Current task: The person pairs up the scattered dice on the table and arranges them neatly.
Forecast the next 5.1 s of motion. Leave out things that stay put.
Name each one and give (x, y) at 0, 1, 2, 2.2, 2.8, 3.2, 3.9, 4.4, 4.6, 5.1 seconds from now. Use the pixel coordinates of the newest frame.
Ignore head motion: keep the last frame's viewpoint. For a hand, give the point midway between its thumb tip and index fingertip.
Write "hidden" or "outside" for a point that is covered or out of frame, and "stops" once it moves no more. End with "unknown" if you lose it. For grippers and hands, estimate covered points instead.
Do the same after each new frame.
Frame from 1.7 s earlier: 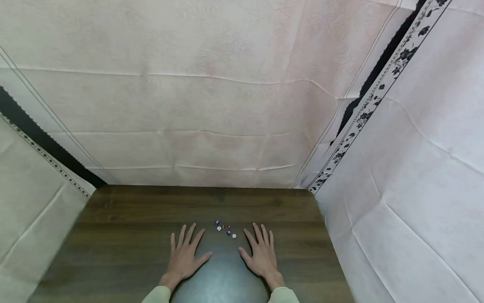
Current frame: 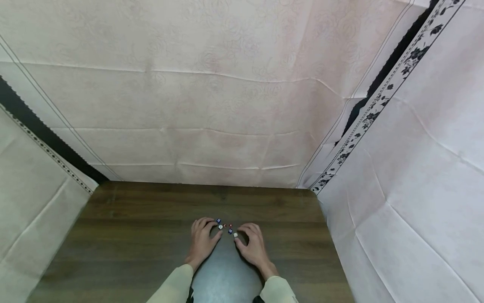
white die: (235, 235) (235, 235) (233, 241) (231, 246) (227, 252) stops
white die: (221, 226) (221, 226) (220, 227) (220, 227) (220, 227) (220, 226) (219, 228) (219, 229) (218, 233) (219, 241)
left hand: (218, 228) (220, 228) (220, 227) (220, 227) (220, 227) (219, 227) (219, 229) (218, 231) (218, 234) (219, 242)
right hand: (234, 234) (234, 236) (231, 242) (229, 247) (225, 253) stops

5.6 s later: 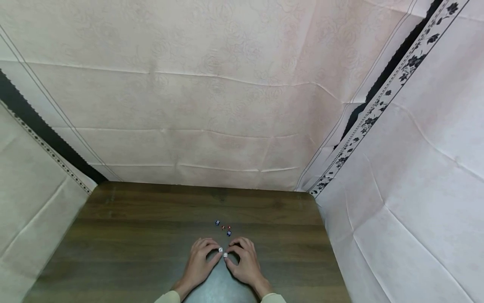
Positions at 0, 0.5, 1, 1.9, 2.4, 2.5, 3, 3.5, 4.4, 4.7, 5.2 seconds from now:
left hand: (220, 252) (222, 254) (221, 255) (222, 256) (222, 257) (221, 256) (221, 257) (221, 255) (220, 252) (217, 243) (214, 222)

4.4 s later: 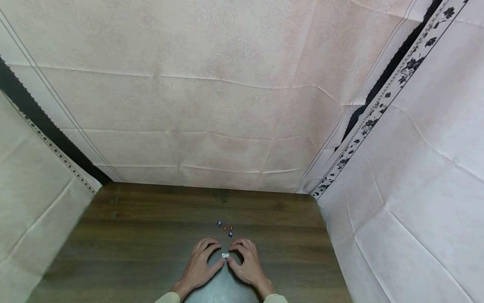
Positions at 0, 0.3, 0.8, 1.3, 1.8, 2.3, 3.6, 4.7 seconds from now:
blue die: (220, 224) (220, 224) (220, 224) (220, 224) (220, 223) (219, 225) (224, 244) (224, 244)
left hand: (222, 252) (219, 243) (216, 222) (218, 221) (219, 223) (218, 226) (222, 245) (222, 245)

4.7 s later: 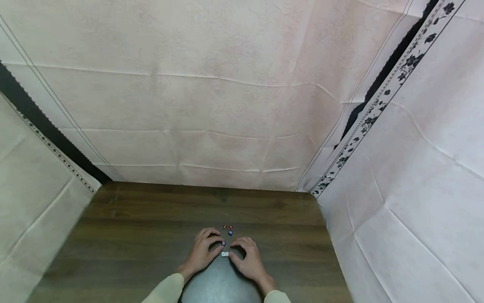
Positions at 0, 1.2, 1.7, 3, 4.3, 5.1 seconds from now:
blue die: (230, 233) (231, 232) (231, 233) (230, 243) stops
right hand: (228, 249) (229, 234) (229, 234) (228, 245) stops

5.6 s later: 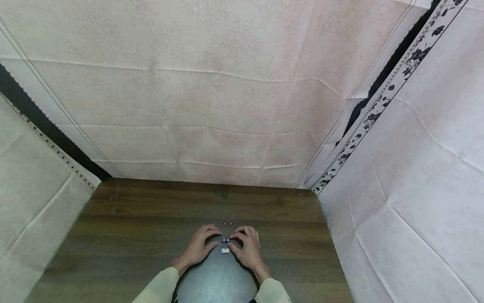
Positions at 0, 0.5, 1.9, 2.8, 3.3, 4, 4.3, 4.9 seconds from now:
left hand: (218, 238) (221, 226) (224, 224) (221, 233) stops
right hand: (227, 241) (227, 241) (227, 241) (226, 242) (226, 242) (233, 234) (234, 228) (228, 226)

